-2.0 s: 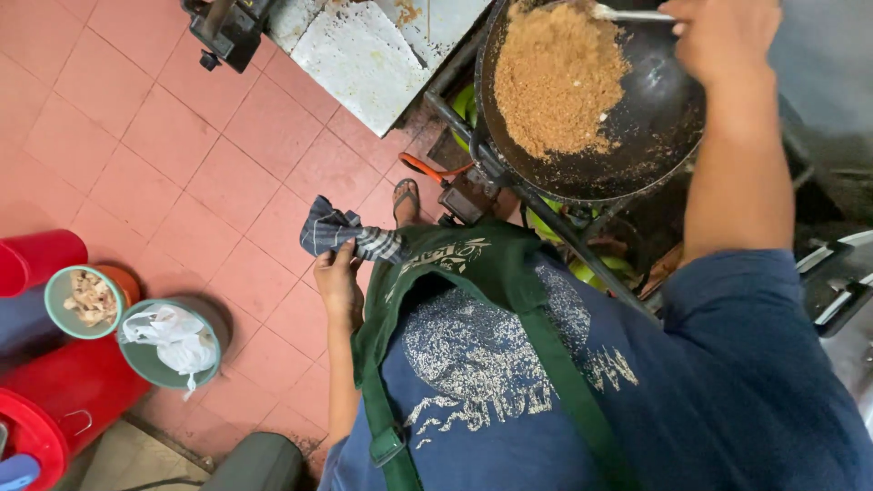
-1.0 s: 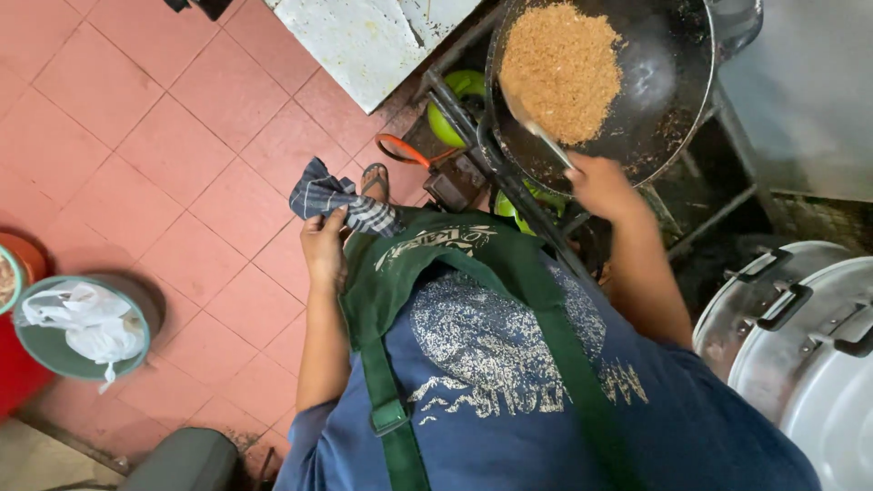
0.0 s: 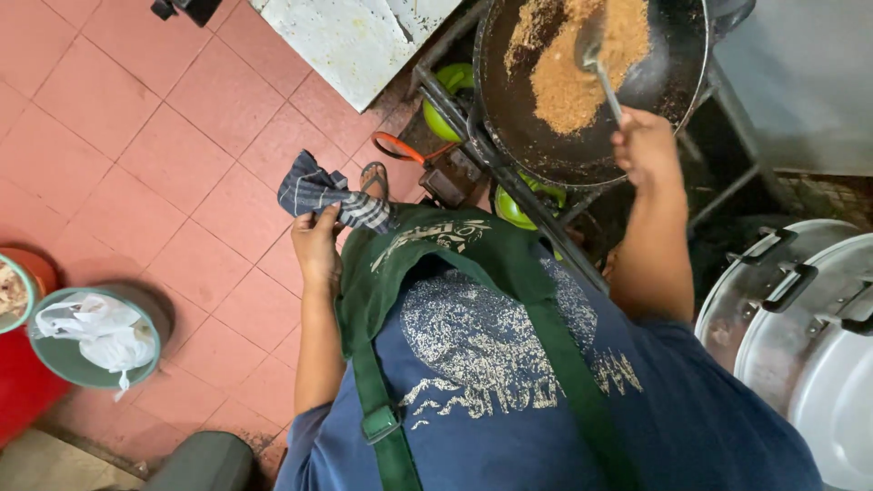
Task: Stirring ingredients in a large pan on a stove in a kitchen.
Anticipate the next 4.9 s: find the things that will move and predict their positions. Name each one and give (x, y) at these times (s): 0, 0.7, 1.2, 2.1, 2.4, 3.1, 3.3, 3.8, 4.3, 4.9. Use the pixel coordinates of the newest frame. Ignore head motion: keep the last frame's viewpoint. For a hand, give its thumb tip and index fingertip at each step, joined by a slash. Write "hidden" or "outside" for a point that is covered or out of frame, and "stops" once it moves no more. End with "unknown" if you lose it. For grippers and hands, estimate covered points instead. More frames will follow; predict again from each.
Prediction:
metal spatula: (595, 61) (619, 166) (656, 103) (632, 19) (640, 106) (574, 144) (571, 80) (547, 88) (658, 139) (659, 138)
left hand: (338, 202)/(329, 209) (331, 204)/(331, 206) (327, 208)/(327, 210) (324, 213)/(322, 213) (324, 208)/(324, 211) (330, 216)/(327, 216) (341, 214)/(333, 218) (331, 213)/(329, 214) stops
right hand: (626, 114)/(617, 106) (673, 192)/(663, 181) (700, 149)/(702, 135) (707, 59)/(697, 41) (684, 144)/(685, 133) (631, 170)/(626, 161) (614, 121)/(605, 113) (578, 145)/(574, 134) (703, 172)/(704, 168) (704, 158)/(723, 166)

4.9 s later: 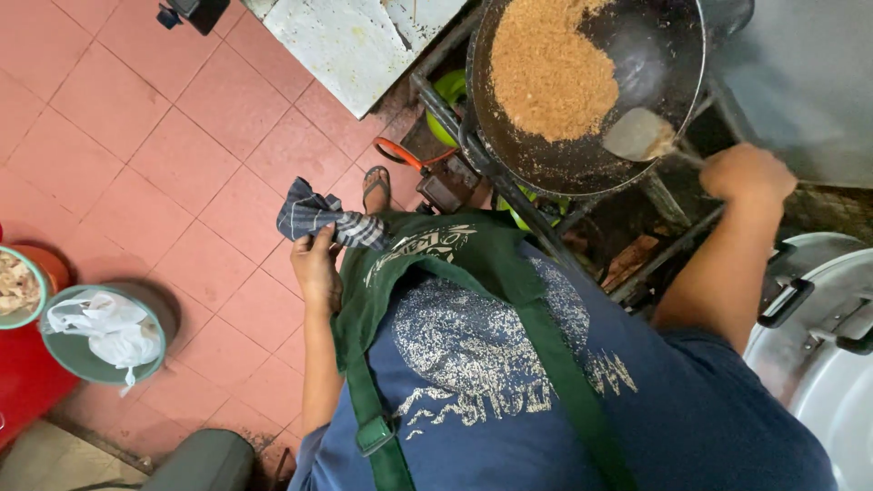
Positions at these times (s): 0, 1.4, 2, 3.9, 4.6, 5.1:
metal spatula: (660, 145) (571, 183) (655, 150) (616, 129) (516, 158) (637, 138)
dark checkered cloth: (321, 218) (323, 213) (320, 220) (291, 200) (299, 201) (298, 199)
left hand: (326, 225)/(325, 227) (329, 225)/(328, 226) (326, 229)/(324, 231) (290, 212)/(291, 213) (298, 212)/(301, 213) (297, 208)/(299, 211)
right hand: (706, 165)/(726, 172) (640, 212)/(623, 194) (700, 181)/(709, 183) (681, 151)/(687, 144) (565, 191)/(554, 184) (704, 176)/(712, 176)

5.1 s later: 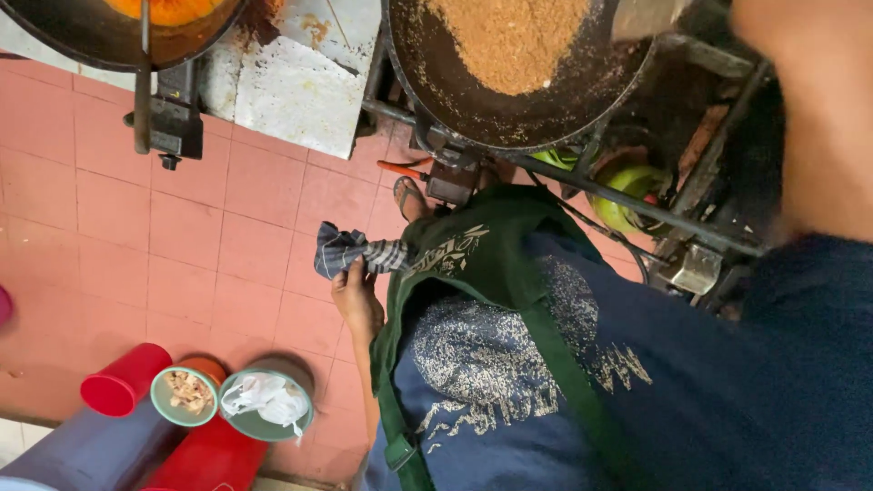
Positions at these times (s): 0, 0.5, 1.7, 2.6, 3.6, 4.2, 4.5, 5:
metal spatula: (649, 14) (667, 55) outside outside (535, 9) (559, 44) (516, 105) outside
right hand: (759, 8)/(769, 2) (695, 37)/(675, 41) (533, 50)/(519, 57) outside (621, 26)/outside (652, 47)/(631, 40) (587, 129)/(562, 113) (617, 29)/(609, 21)

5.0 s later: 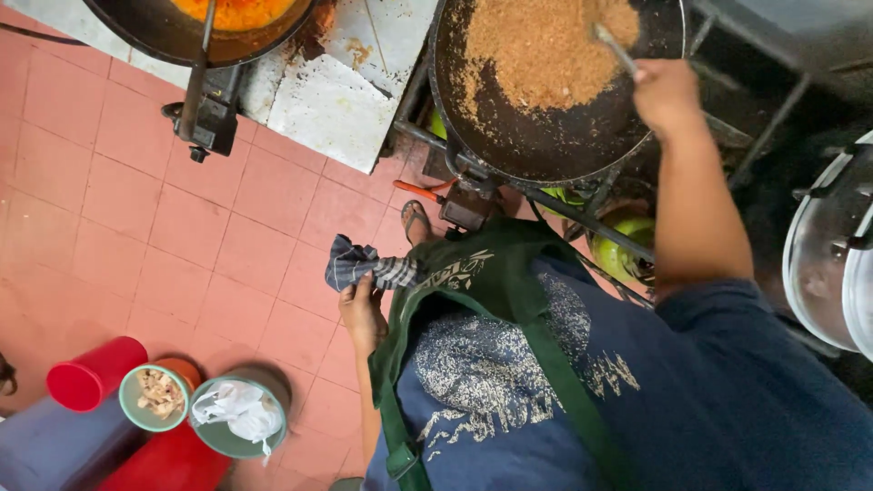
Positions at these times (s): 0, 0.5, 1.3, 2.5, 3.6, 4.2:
metal spatula: (604, 37) (660, 71) (563, 41) (630, 83) (555, 81) (599, 87)
dark checkered cloth: (362, 266) (361, 264) (361, 267) (373, 226) (370, 253) (362, 265)
left hand: (364, 276)/(367, 275) (363, 273)/(365, 274) (364, 278)/(367, 277) (374, 239)/(373, 240) (374, 265)/(374, 264) (366, 273)/(369, 275)
right hand: (642, 77)/(635, 69) (698, 125)/(716, 122) (650, 44)/(631, 25) (682, 141)/(690, 143) (629, 110)/(616, 115) (672, 105)/(662, 99)

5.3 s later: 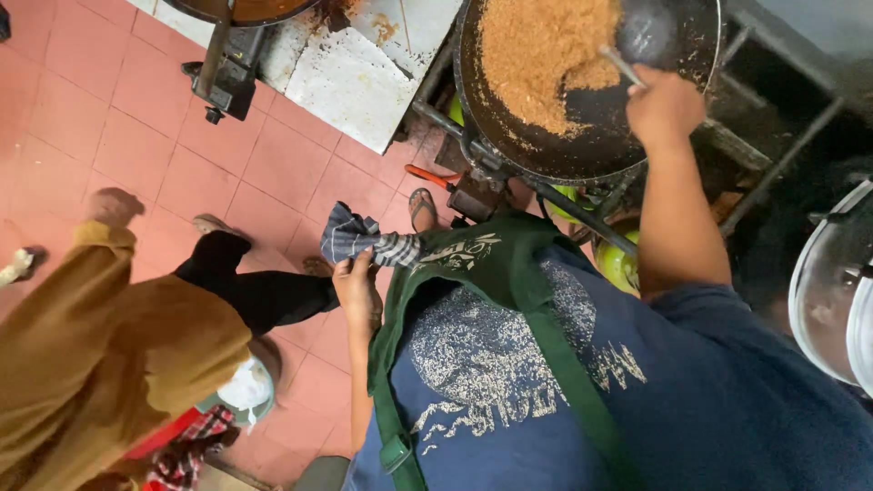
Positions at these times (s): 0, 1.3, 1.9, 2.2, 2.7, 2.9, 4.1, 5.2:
metal spatula: (610, 55) outside (580, 119) (614, 108) (578, 47) (662, 133) (652, 97) (589, 74)
right hand: (642, 86)/(638, 69) (682, 14)/outside (657, 135)/(650, 147) (708, 113)/(683, 111) (636, 102)/(627, 76) (733, 141)/(755, 141) (721, 120)/(709, 111) (658, 108)/(656, 95)

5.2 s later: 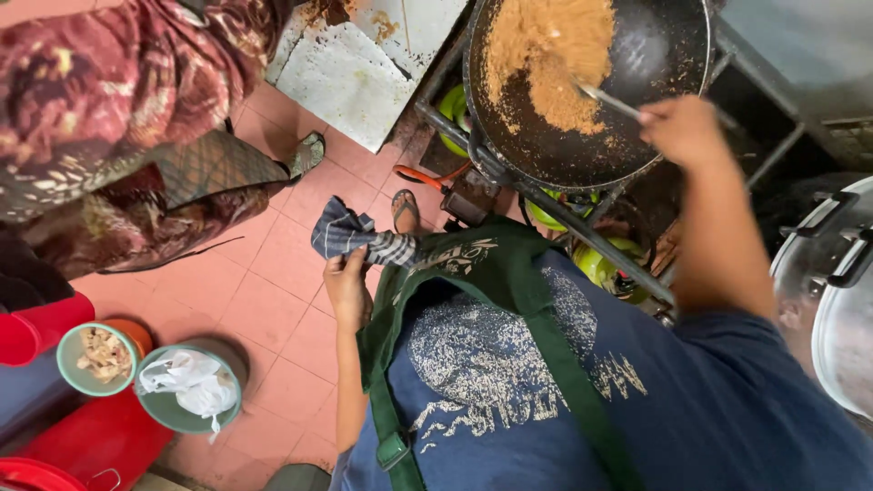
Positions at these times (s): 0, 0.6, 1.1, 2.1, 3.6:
metal spatula: (584, 89) (593, 69) (623, 49) (603, 99) (592, 67)
right hand: (647, 126)/(645, 114) (651, 110)/(651, 122) (657, 83)/(664, 84) (645, 128)/(644, 125) (638, 107)/(633, 121)

